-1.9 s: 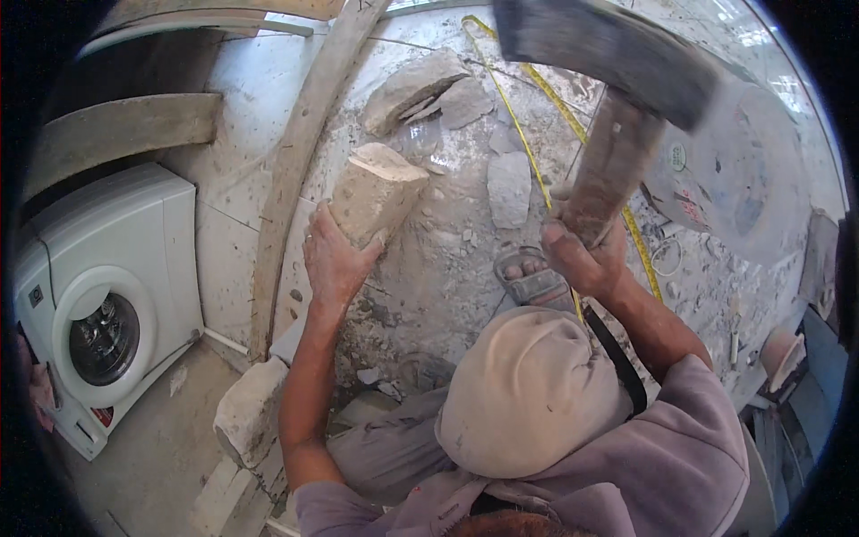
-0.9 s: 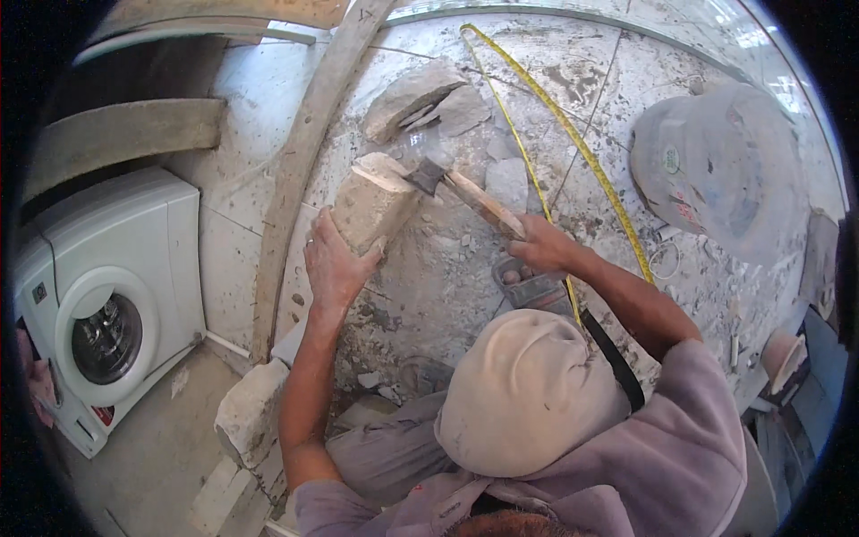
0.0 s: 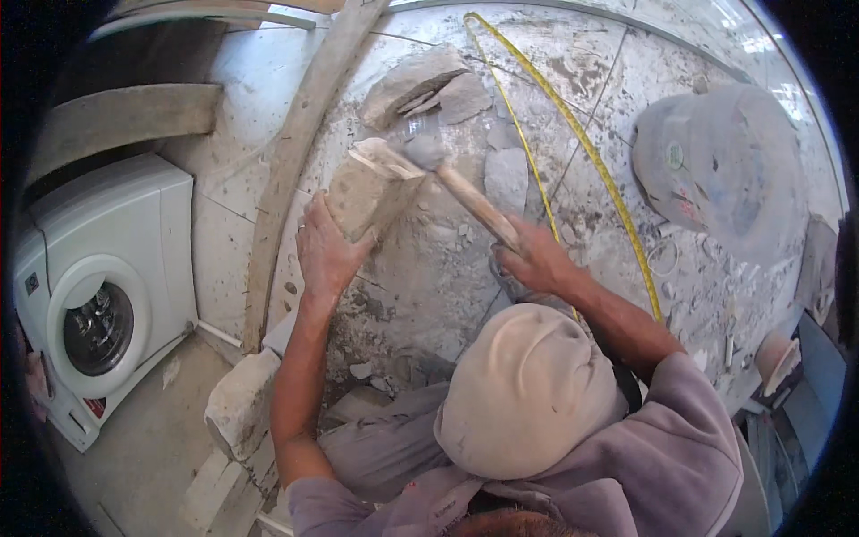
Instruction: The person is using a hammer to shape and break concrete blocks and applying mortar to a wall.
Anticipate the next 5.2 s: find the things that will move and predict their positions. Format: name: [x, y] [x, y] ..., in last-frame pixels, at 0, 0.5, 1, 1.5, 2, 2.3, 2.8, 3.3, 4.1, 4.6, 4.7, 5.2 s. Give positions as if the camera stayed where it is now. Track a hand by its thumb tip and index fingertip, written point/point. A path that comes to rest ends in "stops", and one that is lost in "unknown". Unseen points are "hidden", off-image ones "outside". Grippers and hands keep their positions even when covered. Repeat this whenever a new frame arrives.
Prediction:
wooden-handled hatchet hammer: [459, 187] [568, 111] [583, 57] [637, 49] [613, 50] [396, 118] [441, 86] [457, 115] [439, 172] [420, 162] [451, 125] [497, 127]
left hand: [372, 222]/[320, 184] [373, 226]/[320, 186] [374, 225]/[321, 186] [373, 227]/[319, 186] [374, 225]/[322, 184] [371, 226]/[321, 184] [374, 227]/[323, 185] [373, 233]/[323, 189] [370, 235]/[320, 191] [371, 247]/[321, 200] stops
right hand: [503, 250]/[502, 219] [499, 225]/[495, 189] [490, 196]/[481, 147] [486, 187]/[473, 131] [479, 185]/[466, 143] [470, 224]/[455, 196] [484, 212]/[477, 191] [492, 237]/[487, 210] [480, 230]/[476, 206] [471, 235]/[458, 201] [469, 222]/[454, 182] [477, 220]/[472, 194]

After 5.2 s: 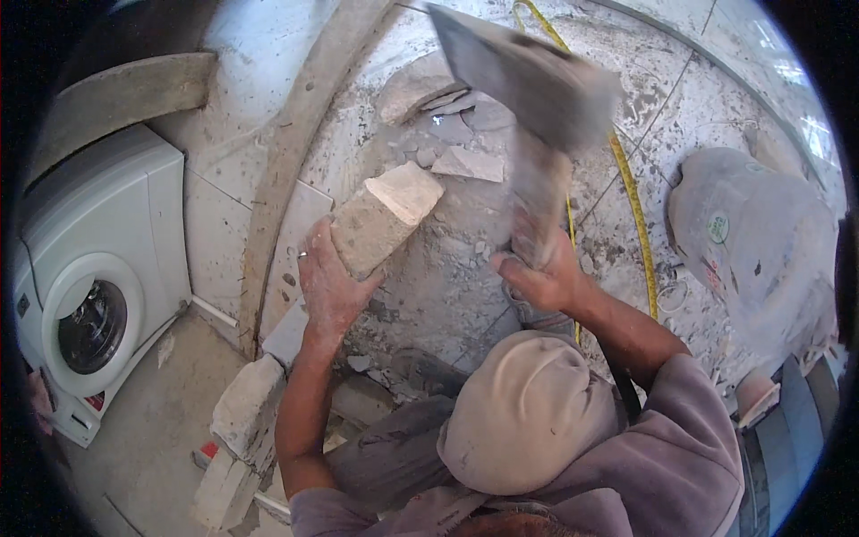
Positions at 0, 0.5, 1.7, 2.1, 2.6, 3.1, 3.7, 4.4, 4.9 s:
wooden-handled hatchet hammer: [540, 154] [508, 201] [507, 175] [472, 196] [494, 200] [526, 228] [517, 232] [496, 268] [366, 480]
small beige concrete block: [383, 219] [382, 218] hidden [397, 206] [401, 157] [401, 124] [446, 89] [385, 254] [394, 242]
right hand: [501, 260]/[499, 228] [509, 292]/[504, 264] [509, 261]/[506, 234] [503, 269]/[499, 247] [509, 268]/[516, 260] [563, 270]/[571, 242] [488, 198]/[479, 171] [435, 242]/[423, 224] [337, 447]/[311, 446]

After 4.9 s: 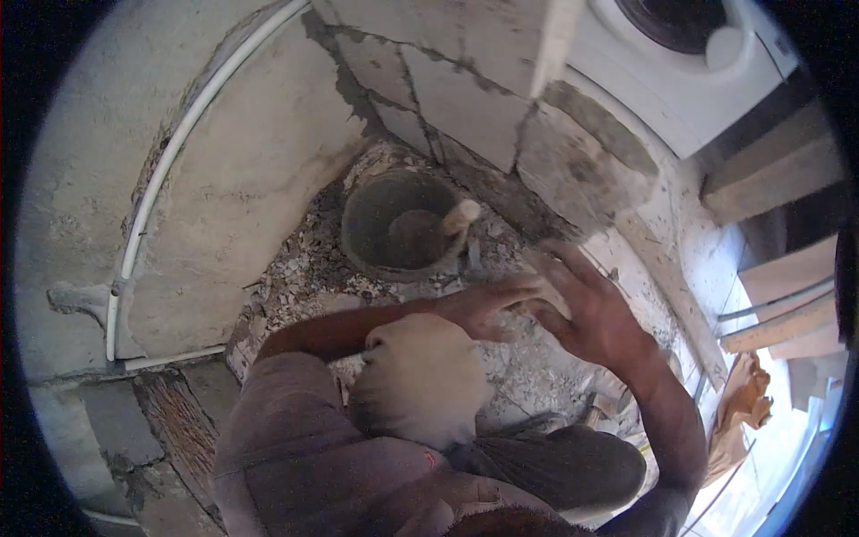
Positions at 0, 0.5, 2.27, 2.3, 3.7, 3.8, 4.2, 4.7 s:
small beige concrete block: [540, 293] [555, 304] stops
wooden-handled mortar trowel: [440, 231] [419, 236] [459, 228] [464, 222] outside outside [662, 63] [529, 113]
gray mortar bucket: [403, 226] [403, 226] [412, 192] [416, 190] [433, 200] [434, 199] [427, 199] [431, 207]
left hand: [509, 340]/[539, 292] [340, 225]/[360, 228] [338, 182]/[355, 170] [337, 181]/[355, 168] [351, 179]/[373, 163] [352, 178]/[374, 165] [349, 180]/[369, 168] [356, 186]/[376, 173]
right hand: [539, 304]/[538, 255] [444, 229]/[454, 229] [522, 273]/[521, 254] [526, 274]/[526, 252] [668, 145]/[679, 50] [660, 87]/outside [690, 205]/[661, 173] [573, 199]/[524, 194]

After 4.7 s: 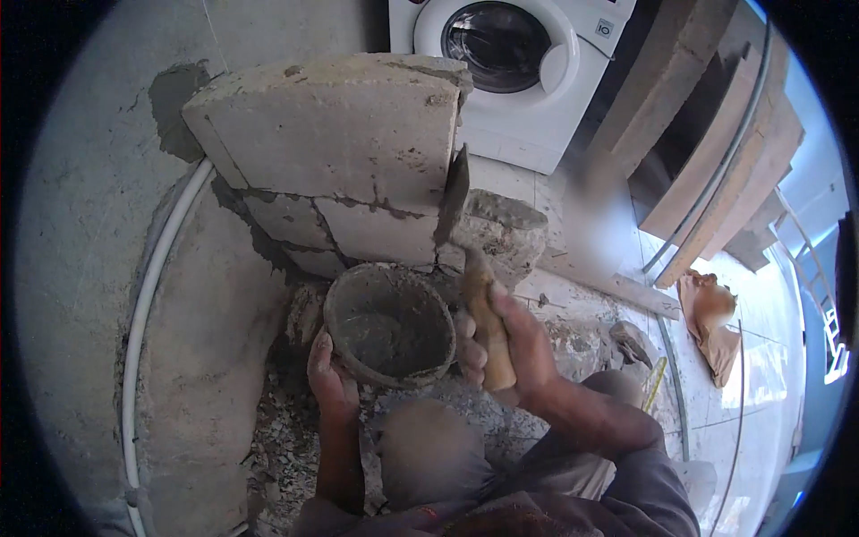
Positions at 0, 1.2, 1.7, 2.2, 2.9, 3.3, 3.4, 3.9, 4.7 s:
wooden-handled mortar trowel: [456, 235] [566, 156] [479, 65] [556, 184] [514, 151] [417, 250] [426, 277] [435, 260] [397, 339]
gray mortar bucket: [389, 325] [378, 327] [378, 324] [381, 329] [380, 332] [380, 322] [385, 324] [384, 325] [368, 325]
left hand: [325, 333]/[333, 315] [318, 339]/[325, 321] [311, 335]/[320, 317] [318, 338]/[325, 323] [320, 334]/[329, 321] [328, 331]/[339, 317] [326, 330]/[339, 317] [328, 328]/[340, 316] [310, 325]/[315, 315]
right hand: [509, 279]/[474, 290] [583, 255]/[594, 221] [525, 188]/[524, 128] [653, 230]/[616, 199] [562, 220]/[541, 190] [458, 327]/[448, 294] [469, 352]/[460, 316] [495, 339]/[470, 297] [440, 332]/[429, 319]

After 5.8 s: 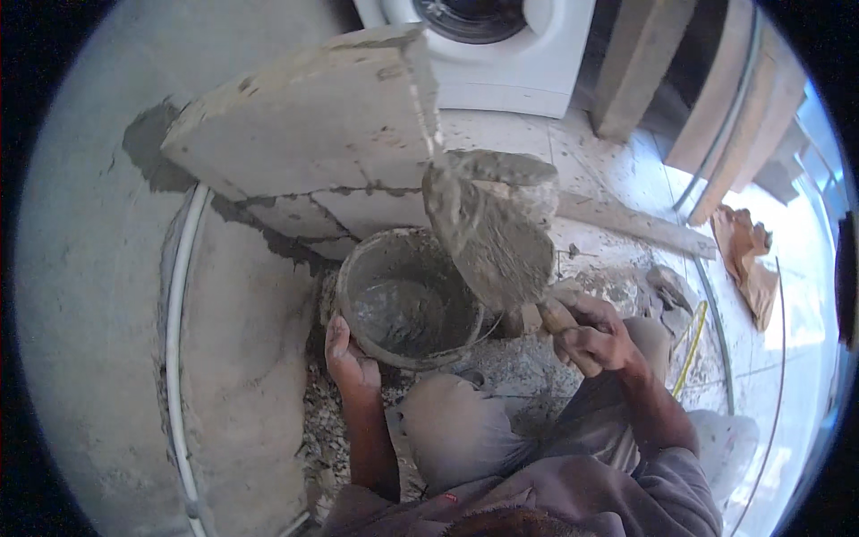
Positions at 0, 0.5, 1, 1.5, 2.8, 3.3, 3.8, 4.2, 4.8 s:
wooden-handled mortar trowel: [510, 268] [428, 245] [460, 133] [397, 184] [453, 167] [453, 178] [423, 157] [530, 119] [445, 291]
gray mortar bucket: [409, 298] [400, 303] [416, 303] [411, 301] [414, 308] [415, 309] [411, 306] [416, 305] [416, 324]
left hand: [340, 318]/[346, 300] [343, 320]/[350, 301] [354, 318]/[358, 304] [357, 320]/[359, 302] [354, 323]/[360, 307] [356, 322]/[362, 307] [358, 319]/[366, 302] [357, 319]/[365, 304] [357, 330]/[361, 320]
right hand: [565, 333]/[545, 295] [468, 331]/[486, 268] [516, 226]/[518, 165] [410, 303]/[439, 230] [497, 227]/[495, 193] [494, 251]/[489, 210] [438, 270]/[473, 190] [586, 236]/[563, 158] [497, 295]/[479, 279]

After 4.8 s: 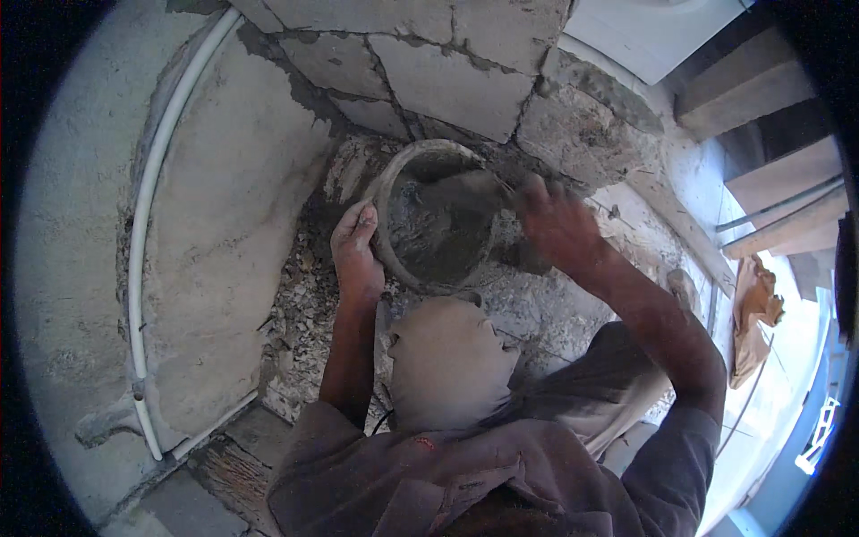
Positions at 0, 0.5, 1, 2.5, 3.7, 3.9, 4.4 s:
small beige concrete block: [537, 259] [537, 259] [537, 259] [537, 259] [591, 241] [585, 247] [572, 254]
wooden-handled mortar trowel: [481, 192] [463, 226] [493, 208] [476, 189] [637, 238] [639, 251] [617, 251]
gray mortar bucket: [435, 217] [435, 203] [438, 205] [408, 204] stops
left hand: [365, 205]/[373, 195] [363, 186]/[368, 174] [355, 212]/[367, 195] [355, 254]/[358, 244] [545, 263]/[545, 217] [527, 262]/[529, 212] [522, 252]/[512, 219]
right hand: [537, 218]/[523, 193] [505, 243]/[502, 232] [548, 221]/[535, 204] [534, 205]/[528, 187] [678, 286]/[673, 265] [674, 295]/[671, 277] [657, 294]/[658, 275]

